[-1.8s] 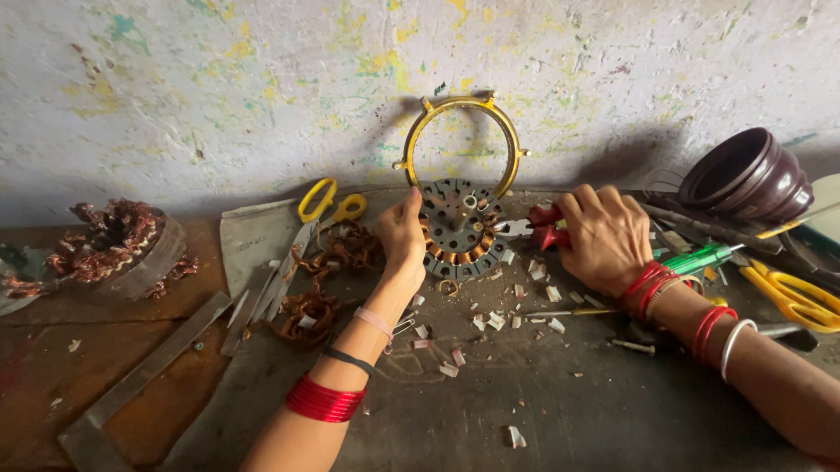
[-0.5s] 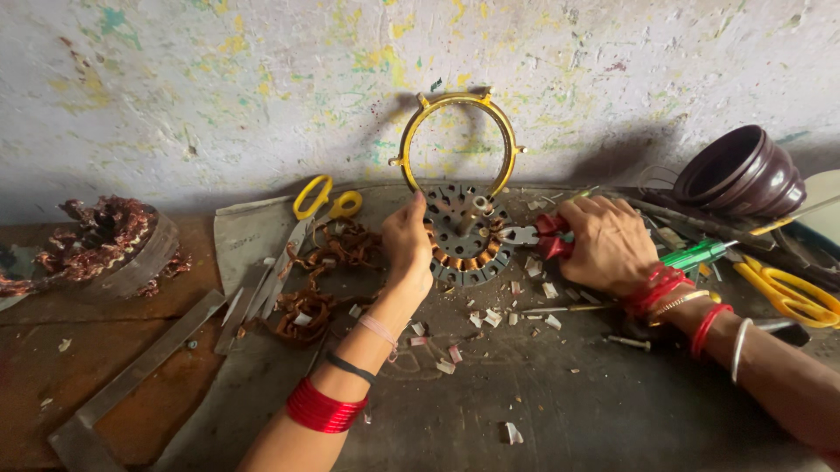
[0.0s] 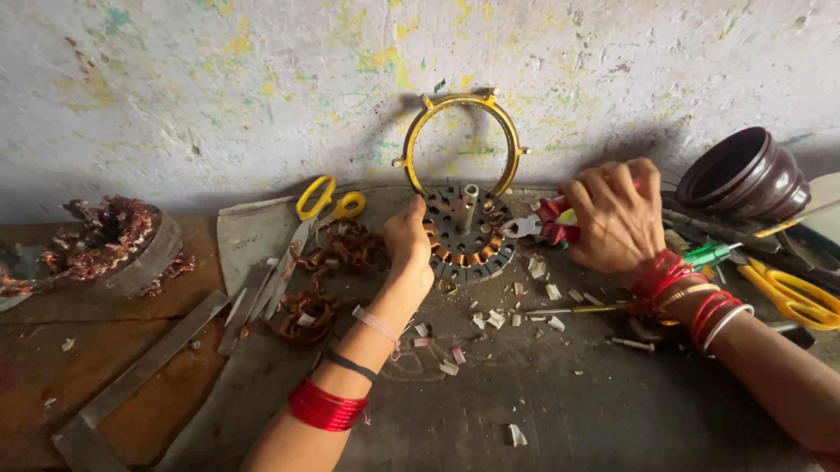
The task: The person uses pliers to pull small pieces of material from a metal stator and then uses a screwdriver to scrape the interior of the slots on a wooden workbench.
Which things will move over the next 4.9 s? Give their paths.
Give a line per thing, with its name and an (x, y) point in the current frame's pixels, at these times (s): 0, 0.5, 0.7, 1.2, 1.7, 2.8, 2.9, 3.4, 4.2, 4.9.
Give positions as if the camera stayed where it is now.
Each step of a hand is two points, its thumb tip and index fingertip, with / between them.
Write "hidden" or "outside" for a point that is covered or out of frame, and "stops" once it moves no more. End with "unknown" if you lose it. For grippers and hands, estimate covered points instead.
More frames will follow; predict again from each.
red-handled pliers: (550, 223) (560, 217) (574, 208) (557, 210) (550, 213) (548, 219) (549, 219) (556, 229) (549, 198) (535, 206)
left hand: (417, 198)/(430, 210) (420, 199)/(435, 214) (420, 198)/(435, 218) (420, 200)/(431, 230) (421, 199)/(432, 230) (416, 200)/(430, 226) (420, 198)/(429, 230) (429, 195)/(427, 232) (419, 198)/(427, 219) (421, 196)/(431, 222)
right hand: (567, 231)/(568, 188) (584, 224)/(574, 183) (585, 220)/(584, 162) (591, 214)/(573, 159) (576, 211)/(561, 160) (561, 233)/(574, 208) (558, 234)/(566, 216) (583, 260)/(584, 250) (571, 213)/(554, 160) (554, 206)/(530, 151)

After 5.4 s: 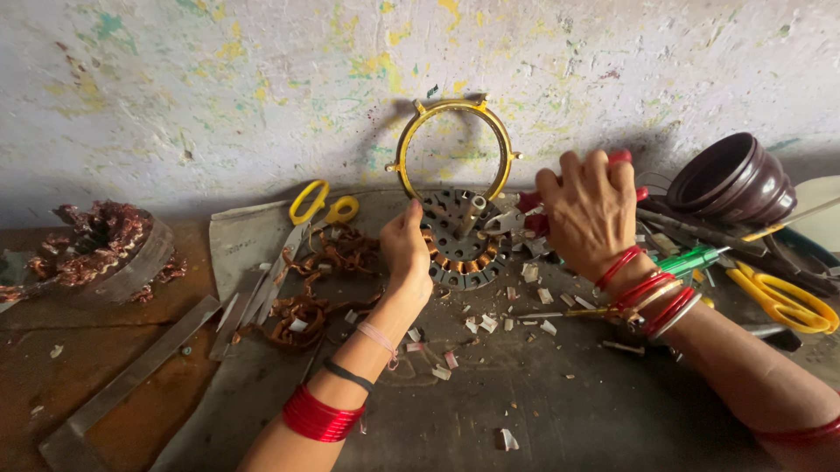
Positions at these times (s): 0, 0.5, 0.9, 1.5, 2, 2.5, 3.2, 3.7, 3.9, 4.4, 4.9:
red-handled pliers: (534, 214) (535, 220) (553, 192) (549, 192) (542, 205) (541, 210) (543, 208) (542, 214) (543, 216) (529, 217) (541, 198)
right hand: (559, 199)/(558, 189) (556, 229)/(559, 232) (561, 199)/(559, 183) (542, 223)/(540, 211) (575, 223)/(548, 175) (575, 226)/(557, 167) (571, 209)/(560, 166) (577, 214)/(572, 193) (555, 217)/(570, 205) (543, 234)/(528, 212) (564, 225)/(551, 180)

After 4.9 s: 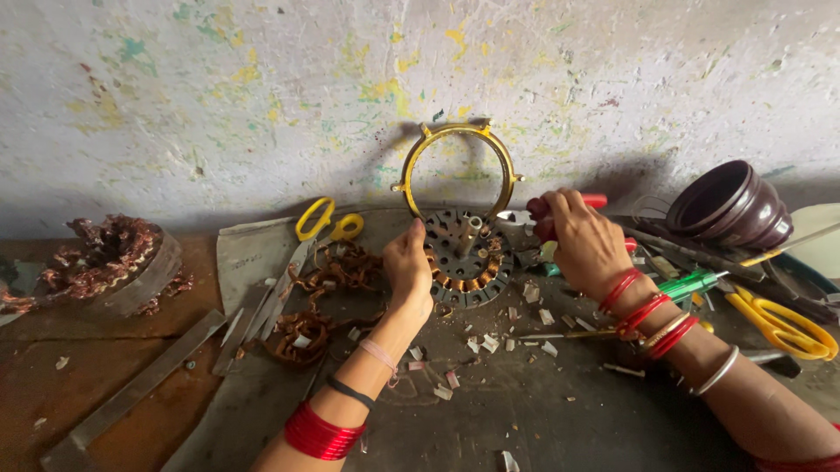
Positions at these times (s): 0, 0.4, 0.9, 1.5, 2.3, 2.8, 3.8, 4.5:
red-handled pliers: (542, 218) (535, 231) (533, 237) (535, 238) (542, 245) (539, 245) (541, 233) (536, 240)
left hand: (417, 222)/(420, 252) (417, 222)/(419, 251) (417, 221)/(424, 247) (421, 219)/(423, 250) (424, 218)/(427, 251) (423, 211)/(429, 235) (425, 215)/(437, 233) (425, 214)/(426, 244)
right hand: (565, 244)/(552, 200) (570, 252)/(535, 197) (564, 266)/(540, 203) (558, 245)/(547, 211) (547, 250)/(547, 233) (540, 241)/(541, 227) (553, 247)/(538, 195) (549, 249)/(538, 214)

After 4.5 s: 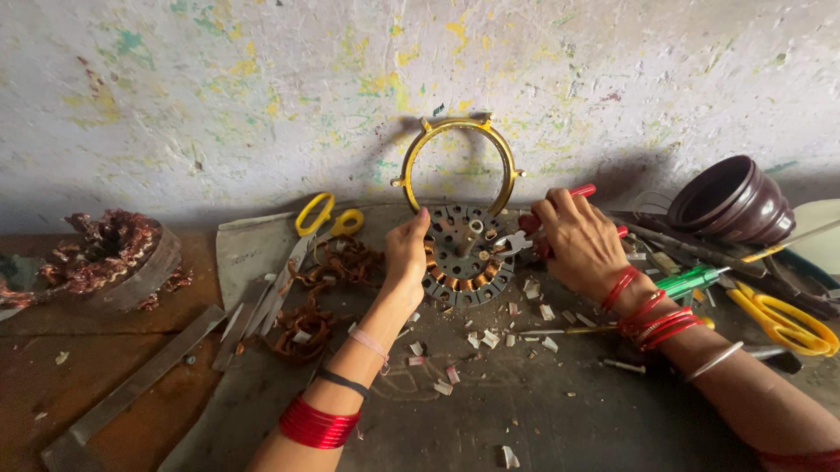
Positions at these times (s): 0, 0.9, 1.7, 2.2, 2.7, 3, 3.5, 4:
left hand: (425, 209)/(427, 239) (421, 214)/(428, 246) (427, 210)/(421, 246) (424, 210)/(430, 233) (415, 214)/(420, 243) (412, 220)/(417, 248) (410, 230)/(429, 244) (412, 229)/(426, 250)
right hand: (550, 245)/(540, 209) (552, 235)/(555, 205) (553, 250)/(540, 247) (543, 251)/(541, 226) (548, 254)/(553, 222) (554, 268)/(567, 227) (545, 282)/(571, 237) (541, 279)/(558, 230)

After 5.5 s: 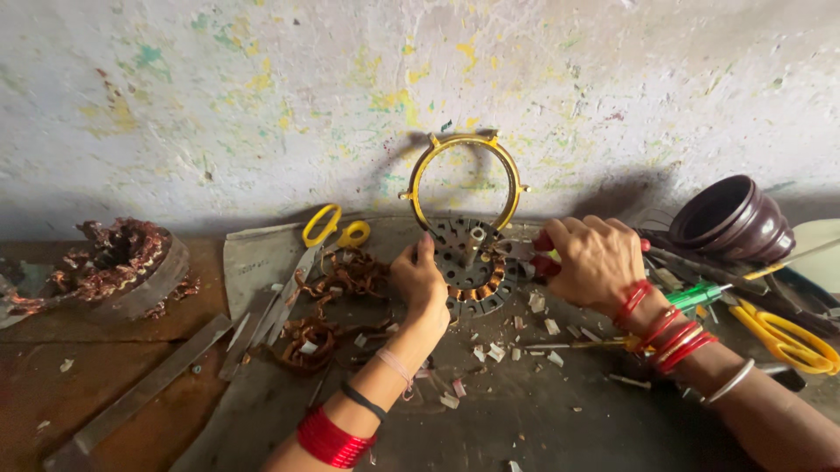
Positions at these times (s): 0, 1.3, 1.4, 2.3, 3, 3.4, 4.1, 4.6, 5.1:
red-handled pliers: (543, 253) (557, 227) (545, 239) (541, 243) (541, 257) (541, 260) (544, 249) (554, 242) (541, 252)
left hand: (426, 234)/(437, 247) (468, 242)/(459, 241) (467, 245)/(458, 240) (466, 241)/(461, 240) (463, 233)/(462, 237) (453, 228)/(455, 246) (458, 231)/(458, 242) (458, 232)/(456, 249) (460, 232)/(459, 242)
right hand: (542, 260)/(552, 241) (542, 256)/(532, 239) (539, 262)/(538, 231) (566, 255)/(542, 208) (549, 263)/(551, 247) (545, 260)/(549, 244) (552, 253)/(551, 235) (564, 253)/(555, 206) (567, 253)/(539, 212)

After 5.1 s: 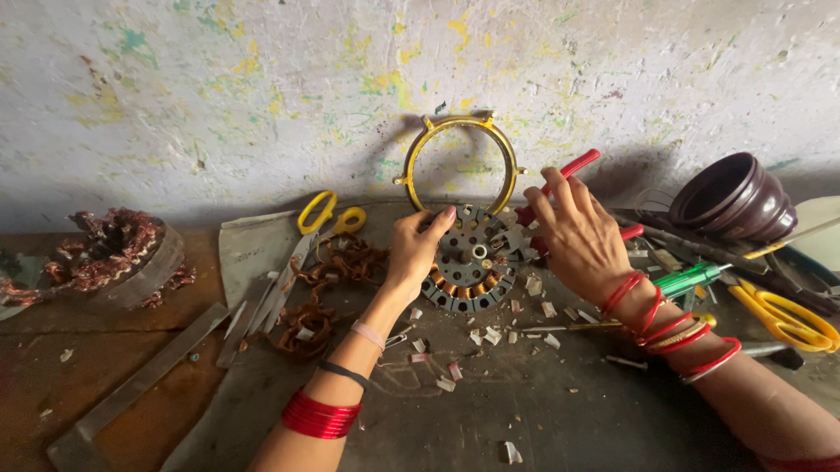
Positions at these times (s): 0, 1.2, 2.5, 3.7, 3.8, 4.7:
red-handled pliers: (534, 231) (538, 237) (547, 231) (545, 232) (554, 229) (555, 250)
right hand: (560, 231)/(532, 190) (548, 245)/(547, 226) (554, 239)/(550, 216) (551, 238)/(546, 210) (561, 232)/(551, 206) (555, 263)/(545, 219)

